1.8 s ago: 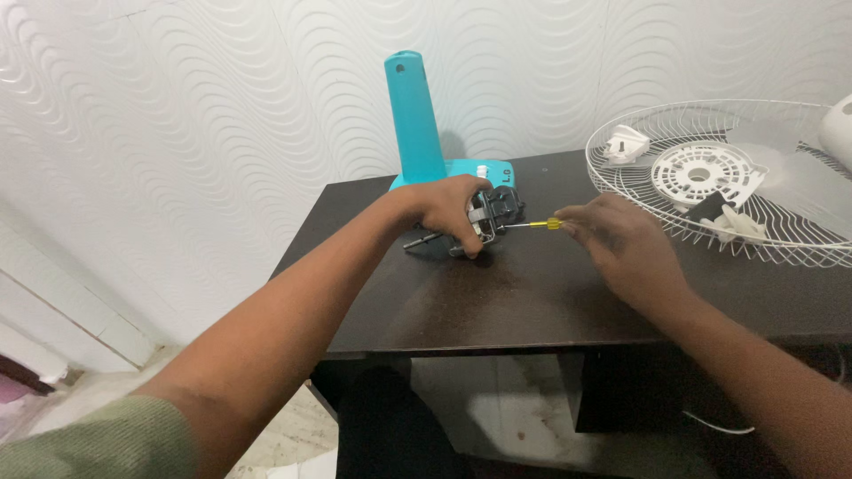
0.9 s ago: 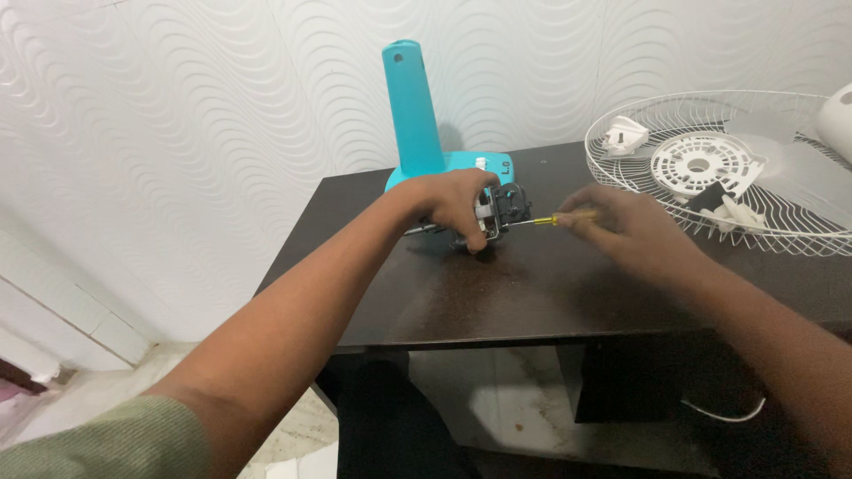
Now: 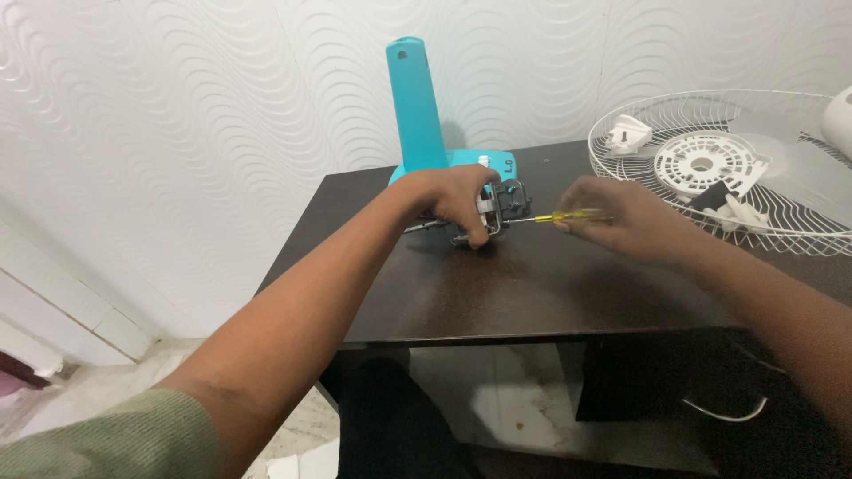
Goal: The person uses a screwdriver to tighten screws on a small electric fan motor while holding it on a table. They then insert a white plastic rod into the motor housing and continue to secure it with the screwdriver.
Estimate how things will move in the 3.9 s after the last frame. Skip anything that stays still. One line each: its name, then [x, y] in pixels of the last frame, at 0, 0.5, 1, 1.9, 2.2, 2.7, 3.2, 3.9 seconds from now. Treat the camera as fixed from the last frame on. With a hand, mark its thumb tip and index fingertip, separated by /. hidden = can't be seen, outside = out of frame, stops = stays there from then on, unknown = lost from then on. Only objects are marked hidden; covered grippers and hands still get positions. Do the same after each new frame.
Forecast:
right hand: [561, 228]/[564, 217] [559, 219]/[567, 234] [563, 219]/[567, 216] [553, 217]/[563, 208] [550, 216]/[556, 199] [559, 213]/[566, 207] stops

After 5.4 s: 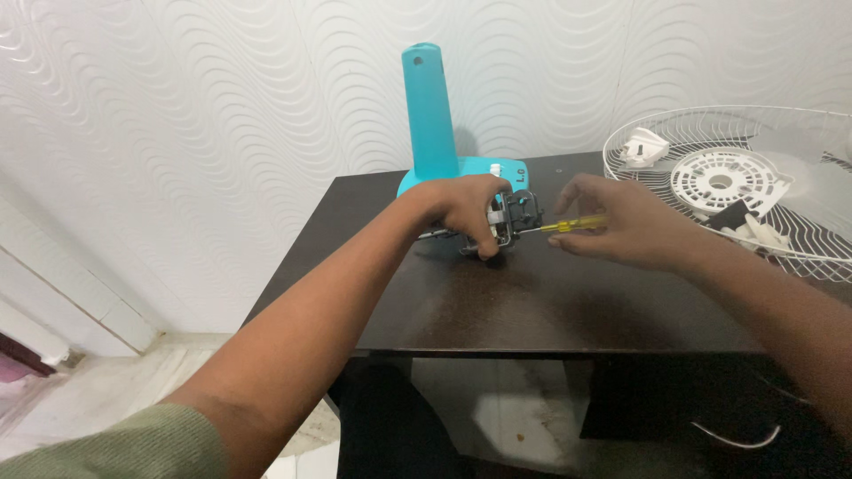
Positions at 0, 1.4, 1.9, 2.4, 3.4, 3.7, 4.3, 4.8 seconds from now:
small metal fan motor with black gearbox: [501, 220] [499, 226] [502, 223] [499, 219] [467, 225] [460, 232] [370, 200] [458, 224]
yellow-handled screwdriver: [560, 226] [545, 237] [549, 239] [596, 243] [601, 243] stops
left hand: [484, 253]/[502, 213] [480, 262]/[505, 211] [490, 265]/[505, 205] [495, 264]/[509, 184] [485, 252]/[472, 200] [479, 258]/[462, 180] [406, 202]/[325, 166] [470, 250]/[448, 166]
right hand: [556, 234]/[560, 219] [538, 242]/[550, 238] [549, 244]/[557, 240] [593, 256]/[588, 227] [588, 257]/[591, 236] [585, 258]/[589, 237] [586, 258]/[593, 236] [594, 241]/[598, 215]

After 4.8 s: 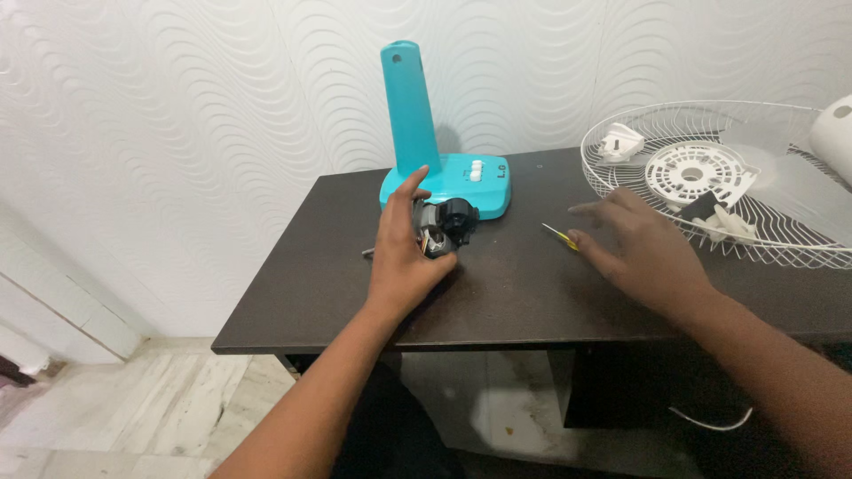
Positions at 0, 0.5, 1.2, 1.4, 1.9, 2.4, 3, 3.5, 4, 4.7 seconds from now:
small metal fan motor with black gearbox: [439, 226] [451, 229] [466, 232] [440, 232] stops
small metal screw: hidden hidden hidden hidden [607, 203] [607, 203] [608, 202] [563, 188] [513, 172] [514, 142]
white wire fan grille holding plastic parts: [719, 180] [719, 180] [734, 176] [736, 172] [752, 170] [751, 171] [746, 175] [740, 176] [704, 183] [704, 183]
left hand: [449, 253]/[423, 170] [454, 257]/[455, 179] [494, 244]/[472, 186] [552, 260]/[547, 226] [587, 202]/[600, 187] [590, 197]/[595, 192] [601, 202]/[597, 196] [583, 163]/[568, 148] [510, 174]/[497, 168] [512, 148]/[503, 149]
right hand: [573, 241]/[576, 214] [618, 212]/[632, 176] [672, 235]/[682, 224] [677, 226]/[684, 219] [682, 218]/[683, 210] [675, 226]/[683, 217] [672, 232]/[675, 220] [669, 235]/[673, 219] [558, 190]/[558, 163] [526, 144]/[525, 137]

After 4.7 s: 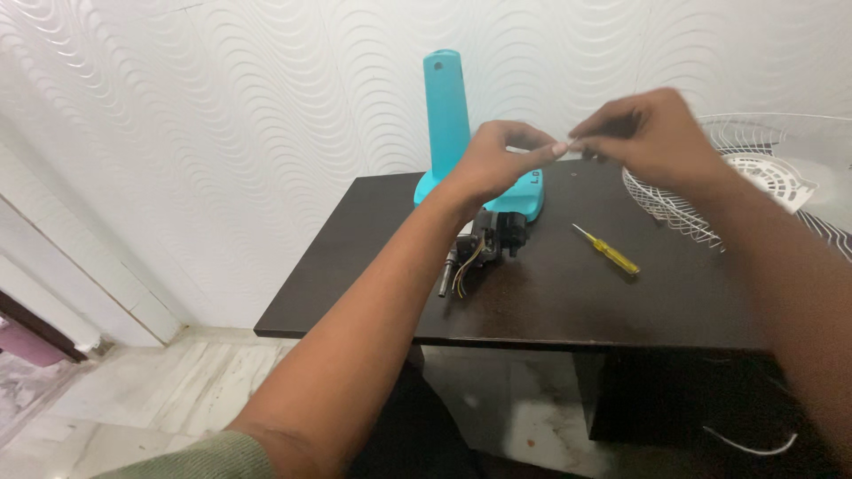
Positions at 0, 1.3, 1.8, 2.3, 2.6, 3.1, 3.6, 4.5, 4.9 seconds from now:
small metal fan motor with black gearbox: [489, 236] [528, 218] [529, 224] [525, 213] stops
small metal screw: [568, 145] [608, 229] [605, 228] [600, 232] stops
left hand: [566, 150]/[556, 152] [543, 242]/[533, 191] [532, 252]/[535, 203] [535, 243]/[534, 190] [533, 243]/[532, 192] [532, 241]/[528, 194] [534, 238]/[522, 190] stops
right hand: [580, 148]/[580, 141] [622, 238]/[616, 219] [616, 240]/[610, 226] [614, 244]/[606, 230] stops

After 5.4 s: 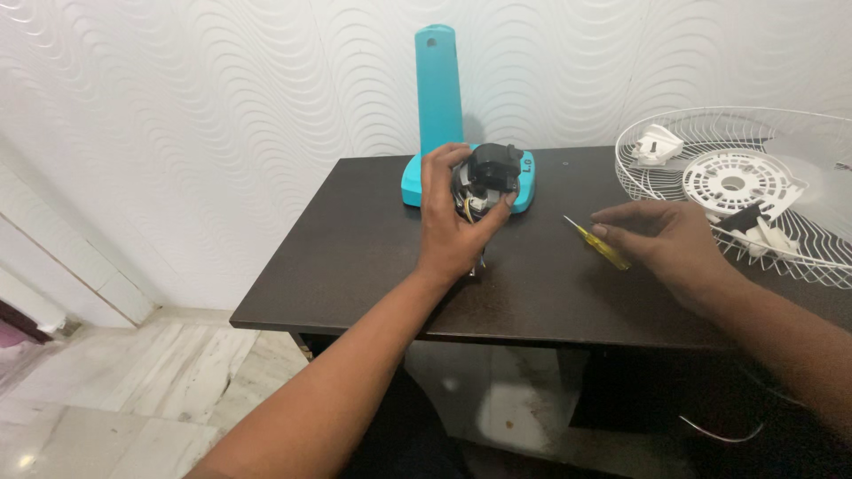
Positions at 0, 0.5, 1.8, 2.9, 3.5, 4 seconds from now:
small metal fan motor with black gearbox: [485, 181] [515, 198] [511, 215] stops
small metal screw: [590, 224] [574, 164] [529, 210] stops
left hand: [511, 197]/[472, 151] [536, 226]/[515, 169] [535, 237]/[515, 180] stops
right hand: [600, 234]/[597, 223] [588, 181]/[587, 167] [534, 217]/[542, 211] [532, 214]/[532, 203] [539, 215]/[544, 209] [538, 217]/[537, 206]

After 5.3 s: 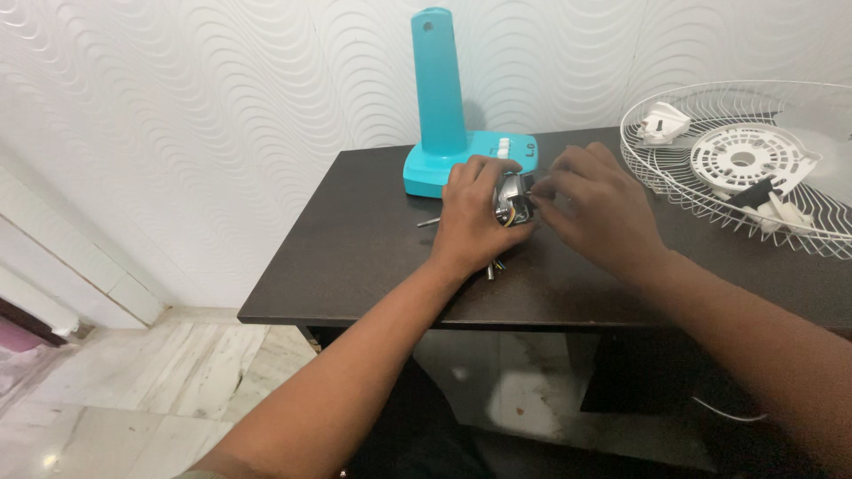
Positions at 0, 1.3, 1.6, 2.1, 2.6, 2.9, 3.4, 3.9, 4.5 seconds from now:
yellow-handled screwdriver: hidden [593, 216] [606, 195] [589, 182] [578, 183] stops
right hand: [538, 203]/[543, 195] [584, 220]/[607, 199] [615, 209]/[617, 202] [605, 188]/[602, 173] [593, 193]/[589, 177] [592, 191]/[595, 183] [590, 192]/[603, 185] stops

